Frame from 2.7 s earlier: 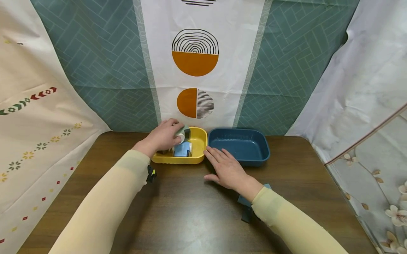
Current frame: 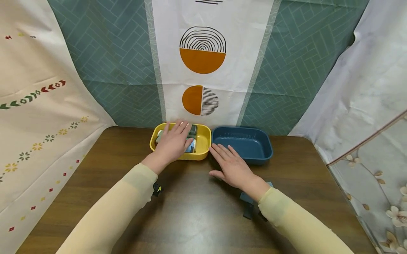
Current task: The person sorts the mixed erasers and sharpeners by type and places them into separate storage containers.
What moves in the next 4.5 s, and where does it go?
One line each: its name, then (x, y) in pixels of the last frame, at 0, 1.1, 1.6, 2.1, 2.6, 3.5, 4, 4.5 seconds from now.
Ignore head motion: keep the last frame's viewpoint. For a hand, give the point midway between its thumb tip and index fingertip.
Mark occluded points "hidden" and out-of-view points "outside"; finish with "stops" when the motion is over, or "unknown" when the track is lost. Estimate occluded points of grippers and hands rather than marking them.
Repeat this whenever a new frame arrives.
left hand: (190, 132) (208, 149) (212, 154) unknown
right hand: (208, 160) (222, 166) (231, 171) (241, 178) (256, 180) (268, 186) stops

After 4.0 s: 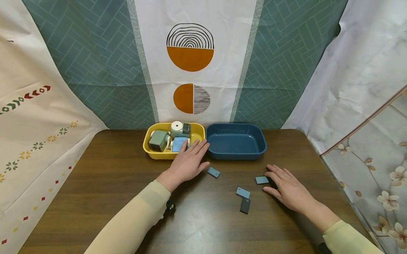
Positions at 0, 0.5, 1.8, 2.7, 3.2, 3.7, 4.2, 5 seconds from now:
blue eraser: (262, 180) (261, 181) (260, 164) (251, 144) (249, 140) (246, 138) (244, 137) (252, 148)
right hand: (263, 182) (263, 183) (262, 168) (253, 147) (250, 142) (247, 140) (246, 139) (249, 140)

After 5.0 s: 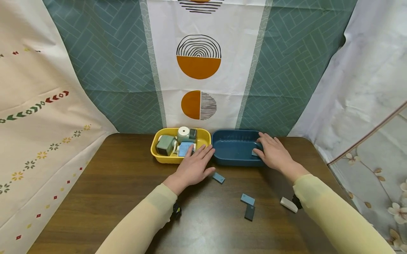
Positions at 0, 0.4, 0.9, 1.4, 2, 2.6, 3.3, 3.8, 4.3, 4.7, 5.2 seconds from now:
white eraser: (289, 205) (289, 205) (289, 205) (289, 205) (289, 205) (289, 205) (289, 205) (289, 205) (290, 204) (289, 203) (284, 193)
right hand: (254, 146) (258, 150) (263, 155) (268, 166) (277, 179) (283, 189) (287, 202) (290, 208) (290, 209) (289, 208) (285, 198)

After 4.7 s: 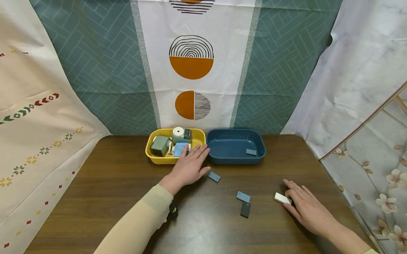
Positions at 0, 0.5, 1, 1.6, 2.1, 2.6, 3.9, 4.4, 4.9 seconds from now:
white eraser: (283, 199) (278, 189) (272, 176) (260, 159) (253, 151) (248, 147) (238, 144) (237, 153) (237, 153)
right hand: (283, 203) (279, 194) (273, 180) (261, 163) (255, 155) (249, 151) (240, 147) (241, 147) (242, 149)

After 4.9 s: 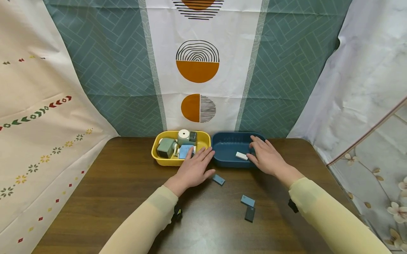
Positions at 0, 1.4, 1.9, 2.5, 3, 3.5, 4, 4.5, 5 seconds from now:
right hand: (247, 152) (254, 174) (256, 187) (254, 203) (250, 209) (248, 212) (252, 213) stops

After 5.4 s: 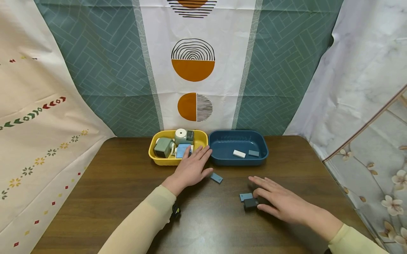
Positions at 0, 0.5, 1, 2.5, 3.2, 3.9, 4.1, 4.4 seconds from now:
black eraser: (251, 203) (252, 186) (251, 170) (244, 144) (241, 141) (240, 139) (239, 139) hidden
right hand: (254, 204) (255, 188) (254, 174) (247, 148) (244, 144) stops

